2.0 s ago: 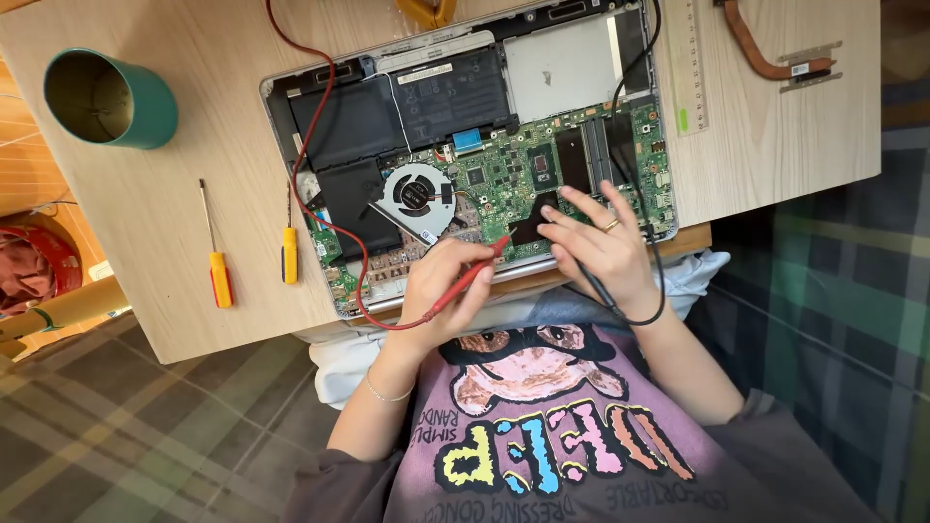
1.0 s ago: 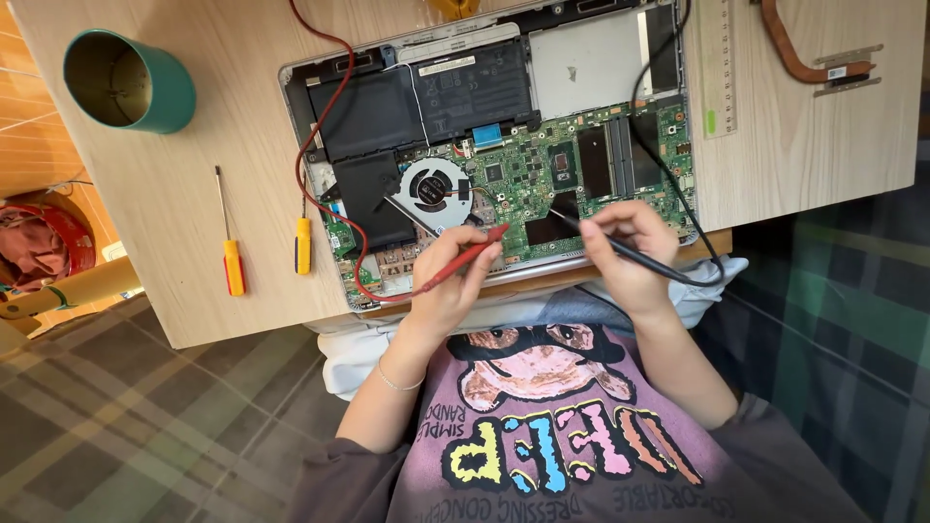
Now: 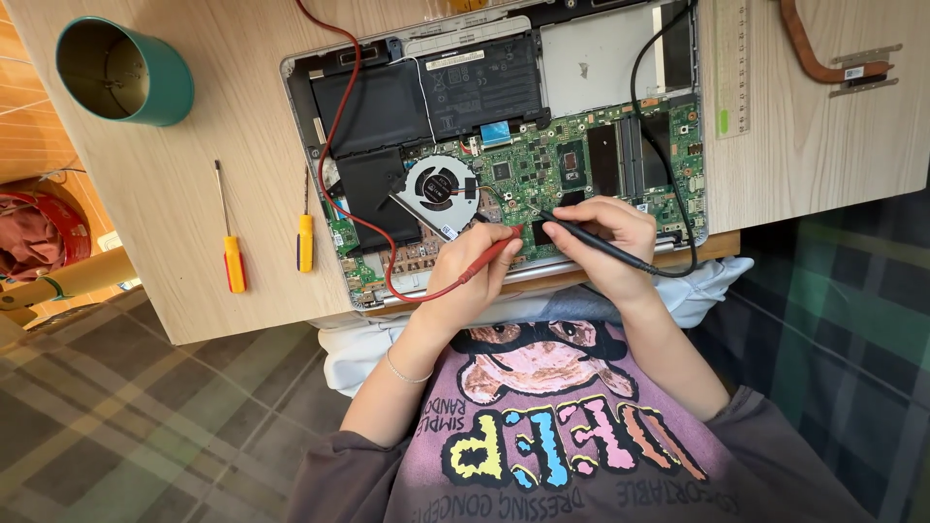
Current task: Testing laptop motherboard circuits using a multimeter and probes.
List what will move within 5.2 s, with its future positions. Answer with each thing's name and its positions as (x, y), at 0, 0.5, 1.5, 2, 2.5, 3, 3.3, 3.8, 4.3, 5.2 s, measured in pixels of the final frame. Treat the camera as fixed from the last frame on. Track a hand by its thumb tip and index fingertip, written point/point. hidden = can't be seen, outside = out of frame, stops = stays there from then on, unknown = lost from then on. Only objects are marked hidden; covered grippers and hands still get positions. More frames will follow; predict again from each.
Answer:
red multimeter probe: (488, 254) (496, 255) (501, 269) (493, 260) (493, 259) (483, 252) (454, 240) (470, 250) (477, 248) (481, 248)
black multimeter probe: (599, 243) (607, 243) (599, 243) (597, 244) (599, 246) (598, 243) (625, 236) (605, 242) (596, 240) (592, 236)
left hand: (519, 245)/(506, 233) (524, 246)/(508, 237) (525, 254)/(512, 248) (519, 248)/(505, 244) (520, 246)/(504, 244) (519, 238)/(506, 235) (488, 230)/(481, 229) (503, 235)/(493, 231) (509, 235)/(497, 232) (512, 234)/(498, 233)
right hand: (552, 225)/(559, 210) (552, 224)/(564, 227) (543, 224)/(559, 230) (543, 224)/(558, 229) (544, 224)/(560, 231) (545, 220)/(560, 226) (577, 207)/(593, 210) (552, 217)/(570, 225) (543, 216)/(561, 222) (541, 214)/(560, 223)

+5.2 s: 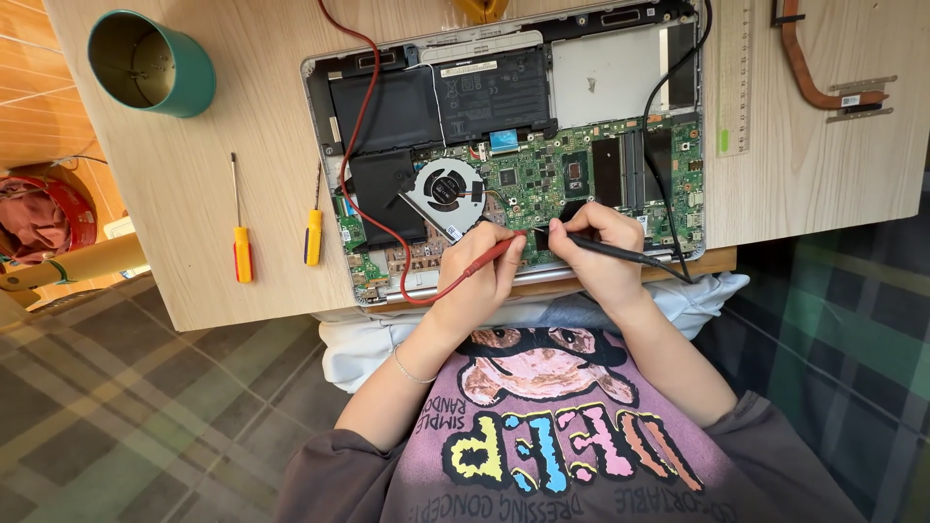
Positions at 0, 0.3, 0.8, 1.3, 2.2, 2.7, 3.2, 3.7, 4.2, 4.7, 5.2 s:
red multimeter probe: (493, 253) (492, 254) (490, 258) (489, 261) (493, 261) (124, 346) (381, 211) (353, 237) (358, 226) (460, 125) (460, 138)
black multimeter probe: (600, 247) (601, 251) (610, 253) (607, 251) (608, 258) (622, 258) (628, 266) (627, 265) (669, 208) (625, 135) (625, 117)
silver laptop cooling fan: (446, 192) (446, 192) (446, 192) (446, 192) (446, 192) (446, 192) (450, 197) (470, 211) stops
left hand: (524, 241)/(510, 240) (524, 243)/(510, 241) (525, 249)/(512, 249) (526, 249)/(511, 248) (529, 252)/(513, 248) (155, 284)/(141, 284) (404, 211)/(392, 189) (386, 236)/(376, 219) (393, 214)/(389, 186) (501, 125)/(500, 111) (500, 135)/(492, 132)
right hand: (551, 224)/(569, 233) (553, 227)/(569, 238) (556, 231)/(572, 240) (554, 230)/(570, 240) (554, 232)/(571, 241) (577, 233)/(592, 241) (584, 237)/(595, 244) (588, 233)/(593, 234) (623, 170)/(637, 172) (592, 93)/(596, 109) (667, 90)/(585, 98)

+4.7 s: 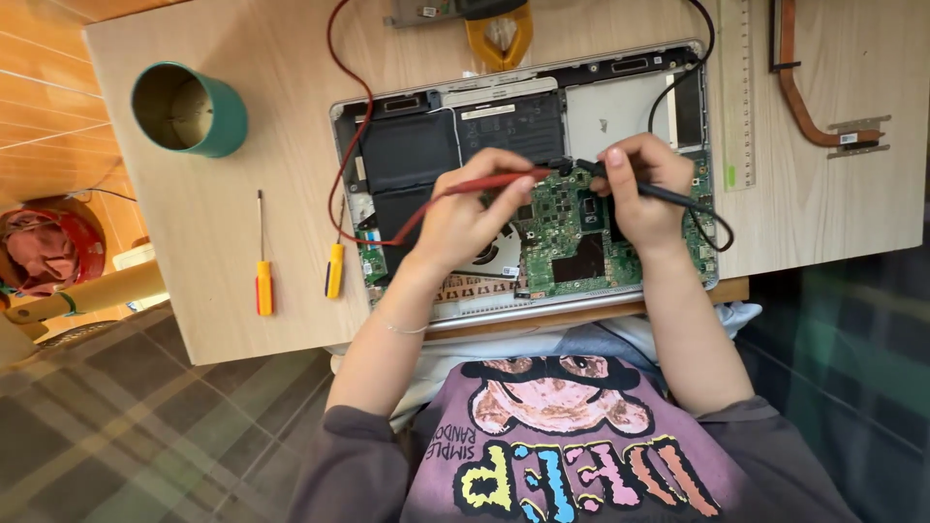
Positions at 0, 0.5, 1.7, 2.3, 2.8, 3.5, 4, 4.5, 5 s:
red multimeter probe: (491, 182) (490, 192) (516, 193) (520, 193) (522, 193) (530, 198) stops
black multimeter probe: (639, 187) (640, 174) (637, 193) (627, 202) (626, 212) (622, 195) stops
left hand: (529, 183)/(527, 170) (527, 190)/(519, 186) (547, 191)/(540, 178) (548, 189)/(538, 178) (551, 190)/(542, 176) (556, 191)/(546, 180) (554, 195)/(542, 186) stops
right hand: (609, 151)/(611, 163) (680, 155)/(602, 154) (580, 164)/(607, 183) (576, 170)/(600, 187) stops

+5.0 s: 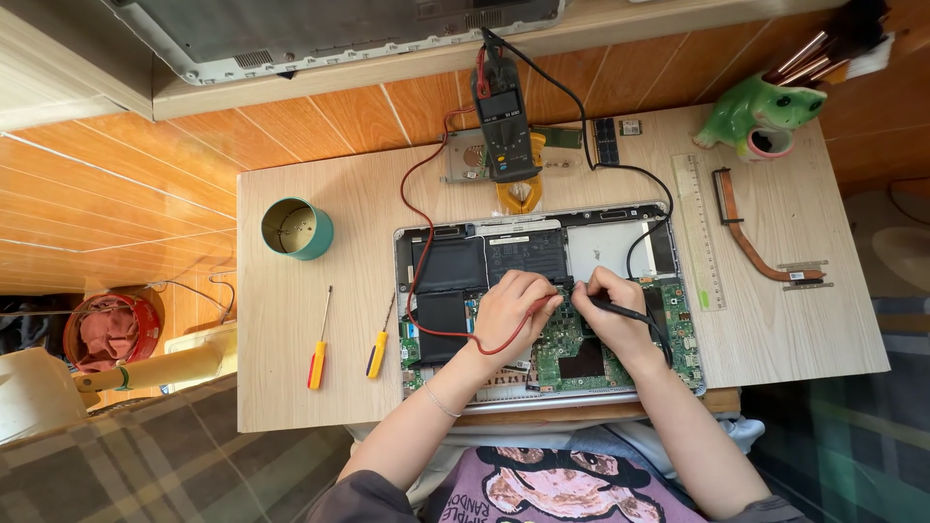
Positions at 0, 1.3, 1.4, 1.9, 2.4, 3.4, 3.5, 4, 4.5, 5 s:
red multimeter probe: (539, 304) (537, 296) (534, 293) (498, 280) (510, 285) (514, 274) (514, 273) (506, 253) (535, 244) (535, 244)
black multimeter probe: (616, 308) (616, 305) (616, 309) (635, 296) (643, 302) (620, 299) (621, 296) (627, 252) (618, 253) (616, 252)
left hand: (560, 301)/(550, 295) (558, 293)/(551, 287) (556, 290)/(548, 286) (526, 275)/(520, 276) (536, 282)/(526, 276) (538, 273)/(529, 273) (538, 273)/(529, 272) (525, 259)/(523, 257) (552, 253)/(544, 250) (551, 255)/(543, 251)
right hand: (575, 285)/(594, 298) (576, 281)/(596, 292) (575, 283)/(594, 292) (607, 263)/(605, 267) (598, 270)/(623, 277) (573, 275)/(593, 283) (575, 270)/(594, 279) (597, 252)/(595, 263) (581, 252)/(591, 263) (576, 251)/(586, 261)

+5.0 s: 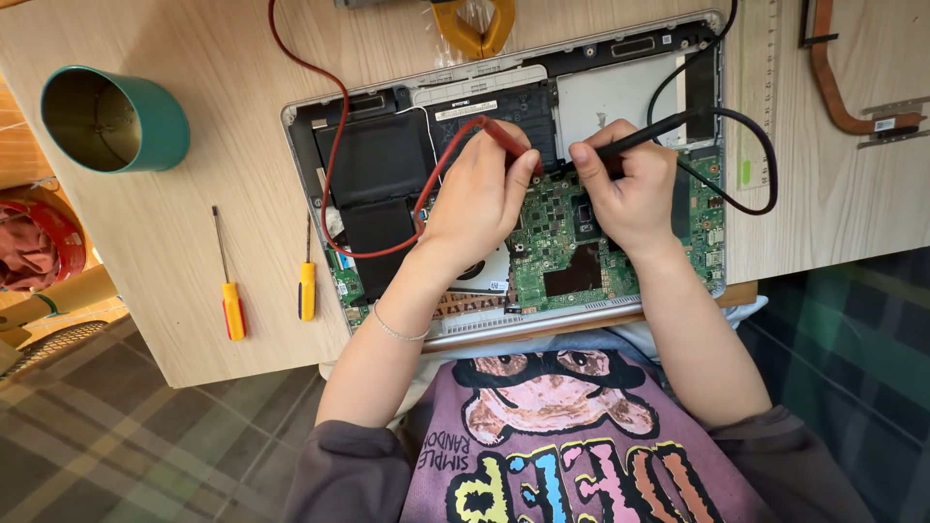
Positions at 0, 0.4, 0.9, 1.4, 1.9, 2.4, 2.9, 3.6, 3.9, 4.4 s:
red multimeter probe: (509, 142) (511, 141) (523, 144) (528, 150) (526, 150) (527, 154) (526, 150) (505, 151) (498, 149) (522, 196)
black multimeter probe: (632, 139) (628, 141) (622, 131) (617, 125) (621, 125) (621, 131) (614, 132) (626, 146) (701, 131) (748, 183)
left hand: (534, 159)/(521, 152) (536, 160)/(524, 149) (547, 161)/(529, 157) (549, 169)/(526, 162) (546, 172)/(525, 163) (547, 174)/(527, 167) (545, 171)/(525, 164) (532, 170)/(520, 158) (525, 166)/(515, 155) (555, 202)/(551, 178)
right hand: (571, 144)/(586, 154) (565, 144)/(582, 156) (564, 140)/(581, 158) (565, 139)/(583, 156) (564, 144)/(580, 160) (563, 151)/(578, 163) (562, 152)/(577, 164) (569, 159)/(577, 161) (649, 113)/(642, 127) (683, 164)/(679, 158)

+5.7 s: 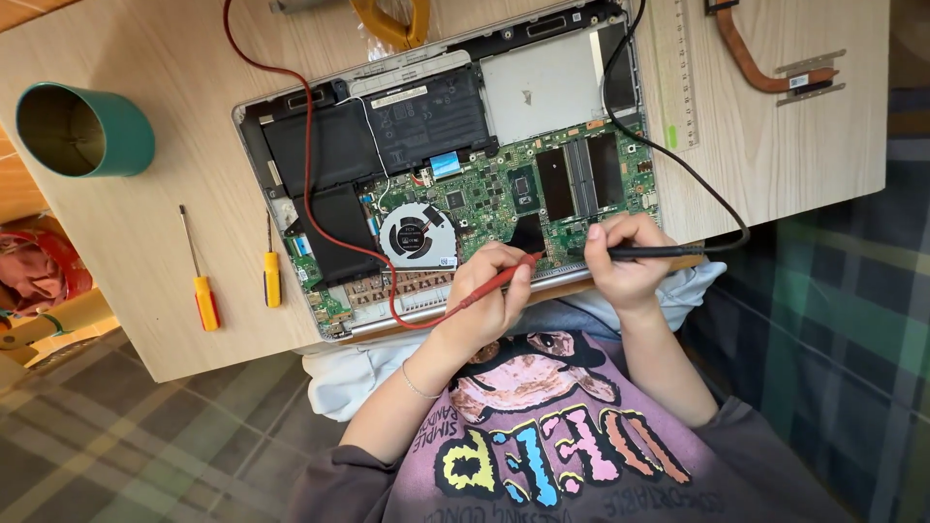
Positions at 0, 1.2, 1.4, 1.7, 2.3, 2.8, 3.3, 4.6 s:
red multimeter probe: (497, 280) (521, 279) (521, 279) (522, 279) (525, 274) (524, 277) (523, 278) (526, 285)
black multimeter probe: (639, 253) (629, 256) (624, 257) (617, 263) (620, 240) (618, 234) (619, 235) (620, 257)
left hand: (531, 266)/(515, 264) (545, 263)/(528, 257) (545, 264)/(528, 258) (546, 262)/(529, 256) (549, 261)/(532, 258) (550, 265)/(532, 260) stops
right hand: (590, 228)/(611, 243) (582, 229)/(587, 244) (579, 228)/(586, 243) (572, 230)/(590, 253) (575, 215)/(592, 242) (568, 217)/(594, 241) (572, 215)/(595, 241) (574, 227)/(589, 248)

